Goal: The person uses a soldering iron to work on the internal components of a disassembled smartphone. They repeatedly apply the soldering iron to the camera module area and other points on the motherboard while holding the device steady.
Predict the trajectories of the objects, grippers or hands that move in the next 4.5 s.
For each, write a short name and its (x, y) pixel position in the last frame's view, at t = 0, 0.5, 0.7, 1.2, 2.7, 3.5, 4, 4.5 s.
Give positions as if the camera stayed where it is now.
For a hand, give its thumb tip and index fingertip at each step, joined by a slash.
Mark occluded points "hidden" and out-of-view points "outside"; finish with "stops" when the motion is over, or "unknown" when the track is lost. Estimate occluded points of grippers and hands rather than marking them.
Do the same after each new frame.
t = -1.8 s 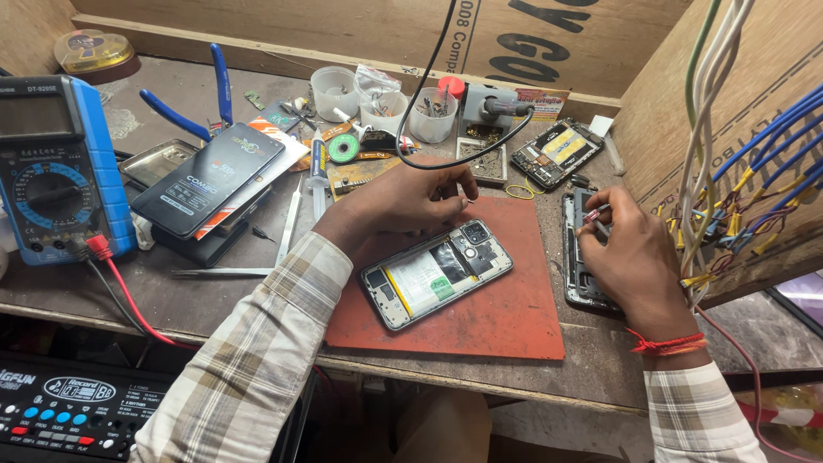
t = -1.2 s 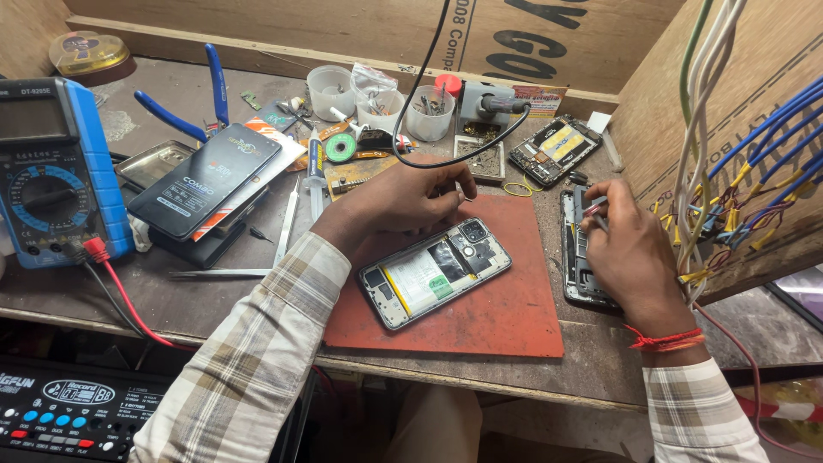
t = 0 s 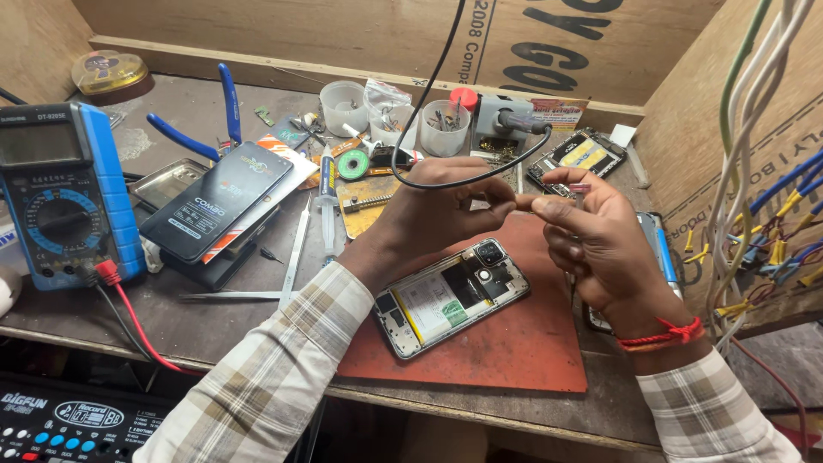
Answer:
precision screwdriver with pink cap: (577, 219) (591, 222) (570, 222) (576, 214) (543, 421) (569, 206) stops
left hand: (507, 214)/(505, 202) (493, 197)/(493, 192) (490, 209)/(494, 207) (488, 217)/(492, 218) (479, 220)/(488, 214) (475, 215)/(490, 209) (482, 222)/(496, 203) (503, 273)/(533, 238)
right hand: (544, 203)/(549, 182) (599, 187)/(593, 158) (584, 187)/(585, 161) (591, 181)/(600, 155) (519, 415)/(506, 402) (554, 200)/(539, 162) (567, 186)/(585, 147) (567, 183)/(587, 145)

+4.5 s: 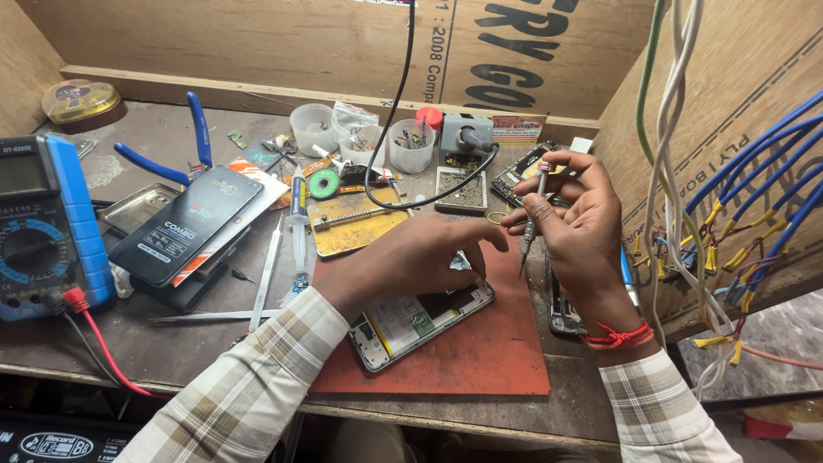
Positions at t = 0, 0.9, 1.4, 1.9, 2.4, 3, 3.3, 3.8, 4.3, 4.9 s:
precision screwdriver with pink cap: (531, 221) (534, 221) (534, 222) (535, 222) (537, 220) (536, 220) (536, 220) (516, 224) (507, 231) (507, 229)
left hand: (473, 282)/(499, 248) (481, 282)/(507, 252) (483, 282)/(500, 259) (483, 283)/(498, 268) (467, 281)/(471, 277) (465, 287)/(475, 285) (465, 288)/(477, 286) (460, 270)/(462, 266) (449, 258)/(453, 253) (450, 258)/(454, 253)
right hand: (529, 194)/(546, 158) (530, 192)/(549, 156) (530, 191)/(551, 155) (530, 191)/(551, 156) (531, 190)/(552, 155) (532, 191)/(550, 156) (531, 191)/(550, 156) (514, 204)/(540, 167) (503, 217)/(528, 178) (502, 216)/(526, 179)

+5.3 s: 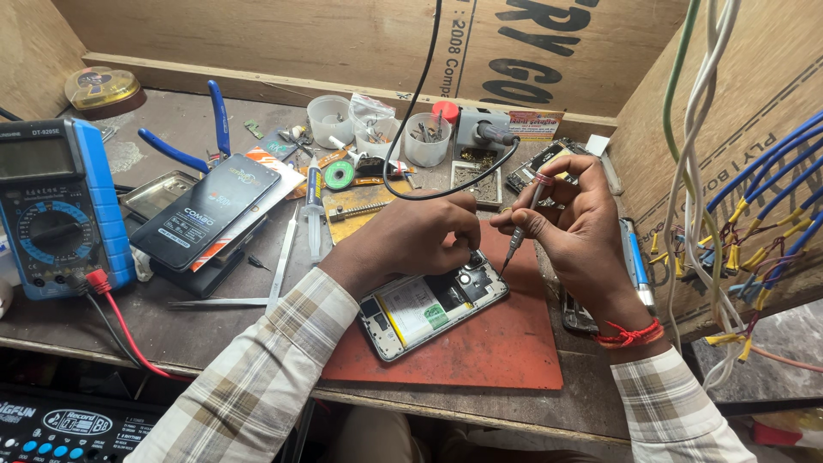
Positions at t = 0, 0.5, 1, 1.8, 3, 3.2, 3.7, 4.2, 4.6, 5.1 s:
precision screwdriver with pink cap: (521, 224) (517, 232) (514, 236) (517, 235) (513, 236) (535, 221) (571, 208) (569, 261) (610, 262) (608, 262)
right hand: (516, 212)/(542, 174) (504, 226)/(533, 183) (513, 237)/(527, 199) (521, 234)/(536, 201) (509, 230)/(530, 198) (542, 203)/(562, 173) (557, 190)/(554, 173) (565, 260)/(563, 242) (606, 262)/(606, 250) (604, 259)/(606, 246)

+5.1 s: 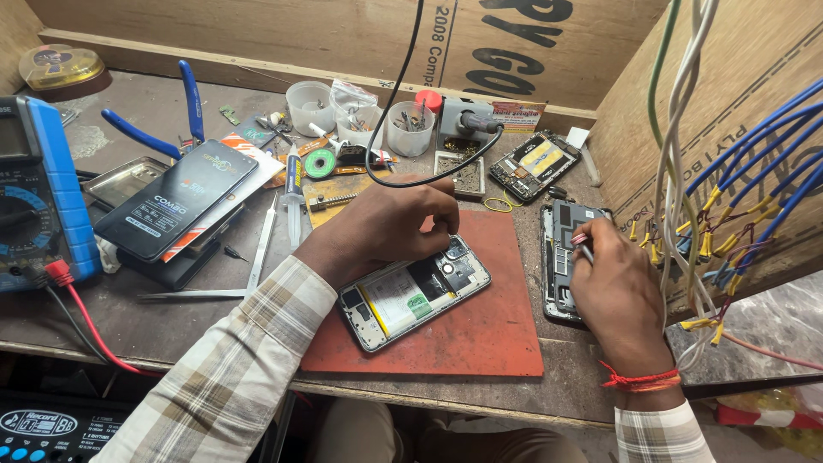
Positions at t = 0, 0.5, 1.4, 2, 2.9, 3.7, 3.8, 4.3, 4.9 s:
precision screwdriver with pink cap: (586, 252) (509, 248) (502, 250) (503, 249) (515, 223) (512, 215) (512, 212) (502, 217) (499, 221)
right hand: (583, 250)/(585, 236) (491, 251)/(488, 227) (476, 265)/(476, 239) (478, 266)/(479, 239) (503, 225)/(492, 210) (512, 213)/(537, 177) (515, 208)/(549, 171) (504, 218)/(535, 178) (501, 221)/(530, 180)

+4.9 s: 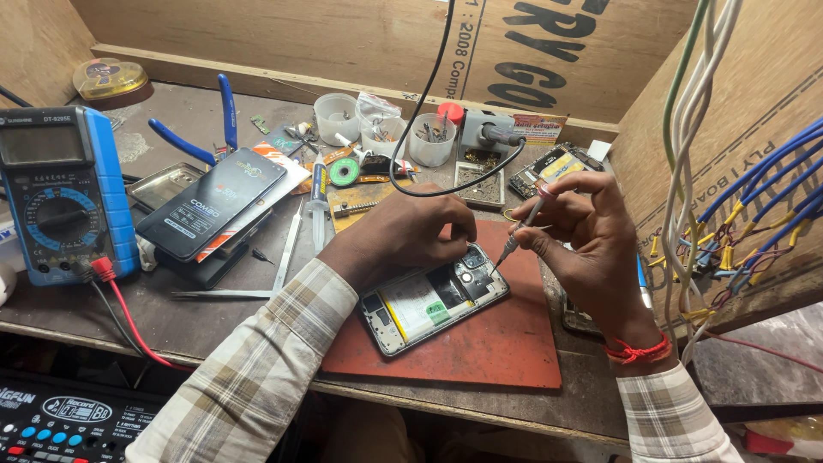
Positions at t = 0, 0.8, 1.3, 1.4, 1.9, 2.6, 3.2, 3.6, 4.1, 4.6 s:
precision screwdriver with pink cap: (518, 231) (511, 235) (510, 235) (511, 235) (510, 235) (508, 232) (508, 235) (511, 235) (560, 208) (577, 282)
left hand: (462, 248)/(465, 239) (462, 247)/(465, 237) (463, 247)/(464, 238) (463, 246)/(464, 238) (462, 248)/(465, 238) (462, 247)/(465, 238) (468, 294)/(475, 249) (468, 295)/(477, 245) (476, 280)/(474, 241) (475, 250)/(470, 228)
right hand: (520, 231)/(550, 192) (516, 237)/(534, 199) (515, 241)/(532, 202) (515, 240)/(534, 199) (515, 239)/(533, 196) (514, 238)/(530, 194) (511, 241)/(528, 202) (513, 241)/(533, 201) (559, 203)/(572, 184) (554, 282)/(549, 255)

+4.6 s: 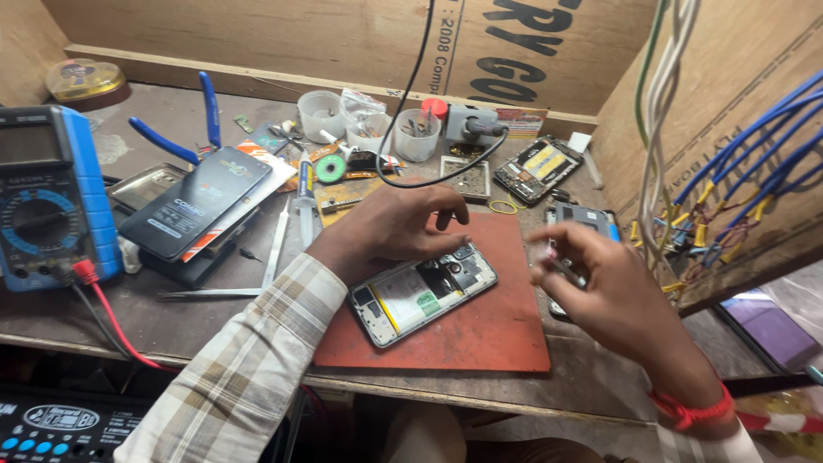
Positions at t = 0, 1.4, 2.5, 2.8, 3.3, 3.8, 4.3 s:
precision screwdriver with pink cap: (563, 270) (580, 239) (513, 211) (517, 209) (523, 206) (494, 231) (489, 230)
opened smartphone with exposed battery: (423, 292) (423, 292) (423, 292) (423, 292) (423, 292) (423, 292) (413, 305)
left hand: (463, 243)/(458, 221) (459, 240)/(456, 220) (476, 222)/(469, 209) (464, 222)/(460, 213) (445, 226)/(443, 224) (443, 218)/(443, 211) (439, 216)/(440, 209)
right hand: (541, 272)/(535, 245) (593, 248)/(590, 245) (484, 212)/(485, 222) (491, 218)/(478, 216) (497, 213)/(491, 212) (476, 233)/(471, 229) (472, 232)/(467, 230)

